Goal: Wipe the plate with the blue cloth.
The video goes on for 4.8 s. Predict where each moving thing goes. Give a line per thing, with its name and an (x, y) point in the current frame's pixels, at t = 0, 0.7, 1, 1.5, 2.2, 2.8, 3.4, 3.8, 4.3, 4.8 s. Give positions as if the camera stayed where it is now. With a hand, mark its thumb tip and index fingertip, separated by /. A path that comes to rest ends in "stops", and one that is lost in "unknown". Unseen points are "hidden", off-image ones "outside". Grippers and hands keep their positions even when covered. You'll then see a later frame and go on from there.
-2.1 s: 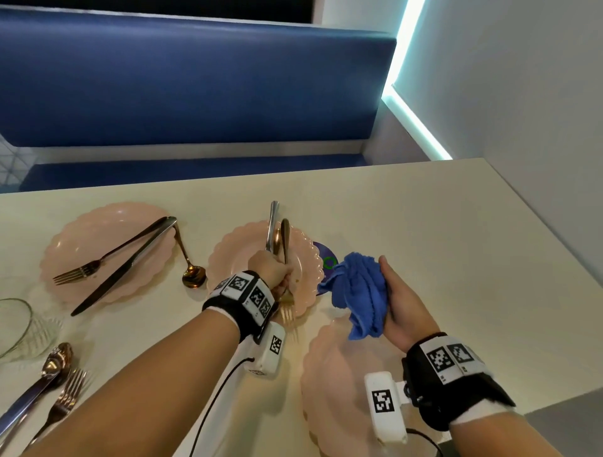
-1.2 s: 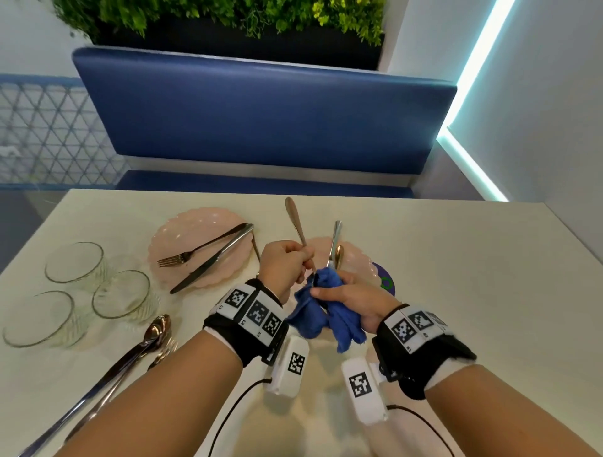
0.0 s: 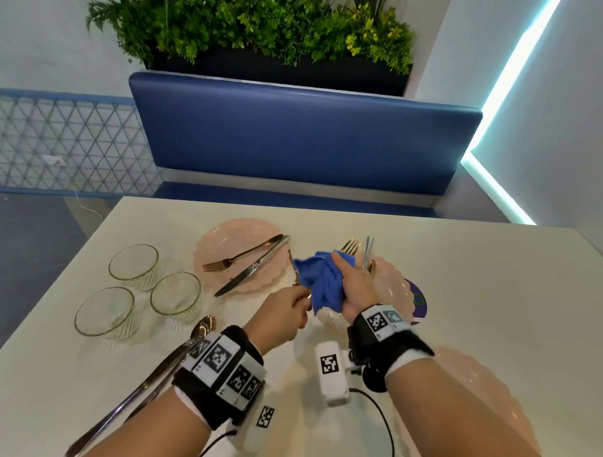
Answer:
blue cloth: (322, 279) (298, 284) (294, 316) (296, 357) (355, 298) (449, 280) (447, 298) (386, 268) (364, 307) (416, 299)
gold fork: (325, 278) (305, 283) (292, 297) (271, 313) (217, 377) hidden hidden hidden hidden (244, 364)
silver table knife: (367, 259) (367, 259) (367, 259) (367, 259) (367, 259) (367, 259) (362, 262) (367, 240) (344, 250) (349, 274)
left hand: (306, 297)/(311, 310) (288, 312)/(292, 320) (274, 303)/(278, 280) (260, 284)/(267, 285) (240, 366)/(237, 362) (360, 273)/(360, 273) (374, 253)/(365, 260) (370, 235)/(367, 236) (341, 235)/(339, 238) (315, 268)/(319, 276)
right hand: (330, 254)/(320, 260) (308, 261)/(295, 264) (284, 290)/(283, 288) (275, 338)/(277, 338) (372, 263)/(343, 270) (480, 274)/(452, 262) (456, 285)/(434, 278) (389, 239)/(371, 247) (347, 284)/(346, 284) (390, 291)/(388, 280)

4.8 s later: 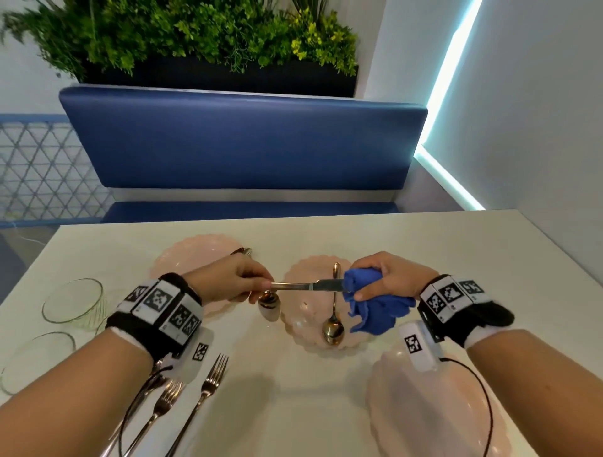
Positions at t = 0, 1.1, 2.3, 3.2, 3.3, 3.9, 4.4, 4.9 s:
blue cloth: (375, 302) (292, 287) (305, 358) (407, 284) (409, 290) (406, 289) (338, 283) (332, 288)
silver table knife: (306, 285) (301, 269) (228, 325) (220, 428) stops
gold spoon: (334, 304) (334, 304) (334, 304) (334, 304) (334, 304) (341, 289) (329, 246) (309, 248)
left hand: (271, 283)/(277, 291) (282, 307)/(284, 313) (233, 337)/(237, 337) (292, 328)/(289, 329) (319, 300)/(317, 305) (335, 277)/(332, 281) (323, 240)/(324, 242) (296, 229)/(289, 224)
right hand: (350, 297)/(347, 285) (298, 263)/(285, 270) (298, 319)/(287, 328) (434, 265)/(411, 258) (444, 267)/(414, 261) (415, 272)/(394, 272) (325, 264)/(322, 268) (322, 276)/(321, 264)

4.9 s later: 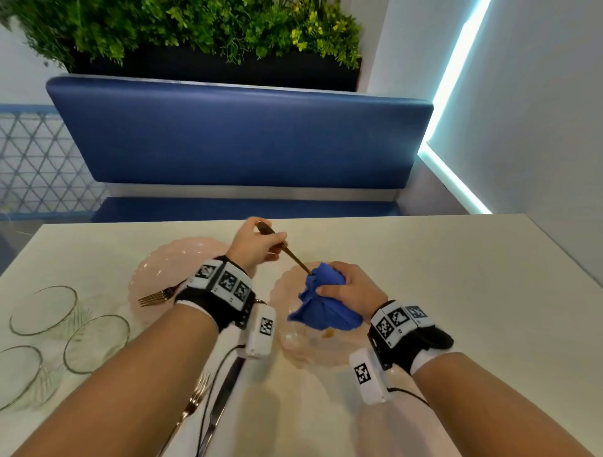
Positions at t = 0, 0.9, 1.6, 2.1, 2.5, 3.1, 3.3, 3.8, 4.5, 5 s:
blue cloth: (323, 302) (315, 272) (274, 319) (268, 405) (344, 356) (386, 312) (410, 305) (421, 307) (336, 320) (306, 271)
gold spoon: (297, 260) (275, 317) (258, 321) (228, 370) (217, 428) hidden hidden hidden hidden hidden
pink scalloped plate: (322, 313) (322, 313) (322, 313) (322, 313) (322, 313) (322, 313) (322, 313) (327, 304) (319, 301) (306, 305)
left hand: (285, 236)/(279, 230) (271, 313)/(277, 330) (246, 282)/(256, 271) (238, 320)/(245, 322) (244, 386)/(243, 404) (270, 350)/(261, 342) (288, 321)/(276, 326) (281, 300)/(281, 307) (258, 287)/(267, 283) (242, 283)/(261, 281)
right hand: (312, 289)/(311, 275) (321, 248)/(316, 255) (263, 293)/(263, 290) (240, 395)/(249, 378) (353, 321)/(325, 334) (398, 306)/(376, 284) (415, 300)/(399, 271) (424, 302)/(407, 277) (337, 341)/(329, 327) (306, 285)/(295, 265)

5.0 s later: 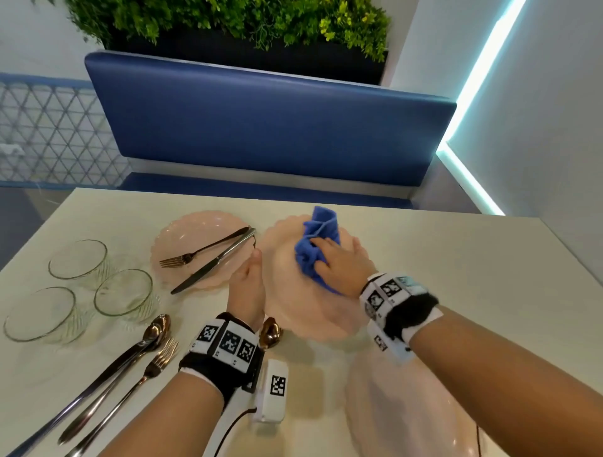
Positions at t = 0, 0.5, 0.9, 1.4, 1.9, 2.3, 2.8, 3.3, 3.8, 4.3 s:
blue cloth: (318, 245) (308, 298) (412, 304) (429, 368) (467, 320) (402, 293) (369, 282) (364, 285) (334, 303) (358, 273)
pink scalloped plate: (315, 278) (342, 280) (379, 313) (401, 367) (409, 405) stops
gold spoon: (262, 261) (262, 261) (262, 261) (262, 261) (262, 261) (262, 261) (266, 259) (305, 246) (322, 241) (305, 248)
left hand: (258, 248)/(275, 250) (283, 243)/(306, 261) (328, 256)/(347, 280) (337, 302)/(364, 330) (366, 333)/(359, 361) (276, 250)/(269, 255) (269, 259)/(260, 255) (308, 250)/(309, 255) (327, 232)/(325, 243) (279, 233)/(285, 231)
right hand: (316, 257)/(308, 239) (296, 334)/(296, 291) (404, 325)/(403, 293) (440, 340)/(418, 329) (499, 300)/(464, 289) (421, 270)/(395, 268) (383, 257)/(359, 264) (373, 256)/(350, 263) (317, 275)/(315, 277) (354, 249)/(356, 244)

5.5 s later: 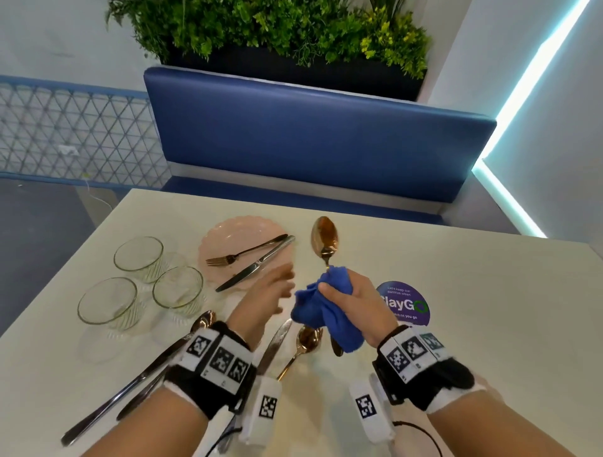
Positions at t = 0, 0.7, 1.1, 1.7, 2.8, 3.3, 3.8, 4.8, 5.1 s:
blue cloth: (326, 307) (357, 324) (358, 306) (361, 312) (317, 314) (388, 287) (372, 273) (295, 310) (278, 355)
gold spoon: (329, 283) (280, 354) (292, 364) (284, 370) stops
silver table knife: (255, 264) (255, 264) (255, 264) (255, 264) (294, 247) (327, 255) (339, 291) (289, 268) (253, 283)
left hand: (296, 281)/(299, 266) (289, 332)/(291, 335) (307, 382)/(303, 374) (275, 244)/(273, 246) (295, 233)/(294, 235) (297, 241)/(293, 254) (323, 297)/(320, 316) (267, 261)/(272, 241) (256, 276)/(266, 282)
right hand: (319, 282)/(318, 276) (350, 295)/(344, 296) (362, 273)/(347, 275) (359, 282)/(351, 285) (301, 285)/(299, 292) (373, 262)/(372, 264) (377, 247)/(373, 257) (284, 284)/(281, 280) (259, 327)/(263, 332)

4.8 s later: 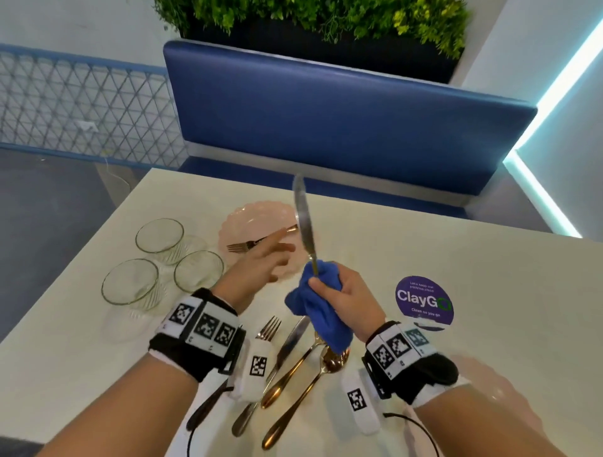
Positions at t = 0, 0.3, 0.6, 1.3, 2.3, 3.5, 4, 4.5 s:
blue cloth: (319, 303) (300, 348) (347, 322) (372, 289) (363, 263) (399, 288) (350, 286) (325, 315)
silver table knife: (313, 259) (275, 272) (268, 304) (270, 356) stops
gold fork: (264, 238) (264, 238) (264, 238) (264, 238) (297, 217) (331, 254) (346, 282) (323, 277)
left hand: (292, 251)/(297, 231) (278, 265)/(289, 272) (274, 297)/(279, 300) (297, 269)/(293, 275) (301, 215)/(300, 219) (299, 233)/(303, 236) (314, 298)/(316, 317) (299, 277)/(304, 268)
right hand: (309, 276)/(305, 271) (282, 318)/(285, 323) (345, 290)/(338, 289) (384, 255)/(368, 259) (374, 234)/(355, 238) (388, 264)/(388, 264) (373, 267)/(351, 272) (317, 290)/(315, 289)

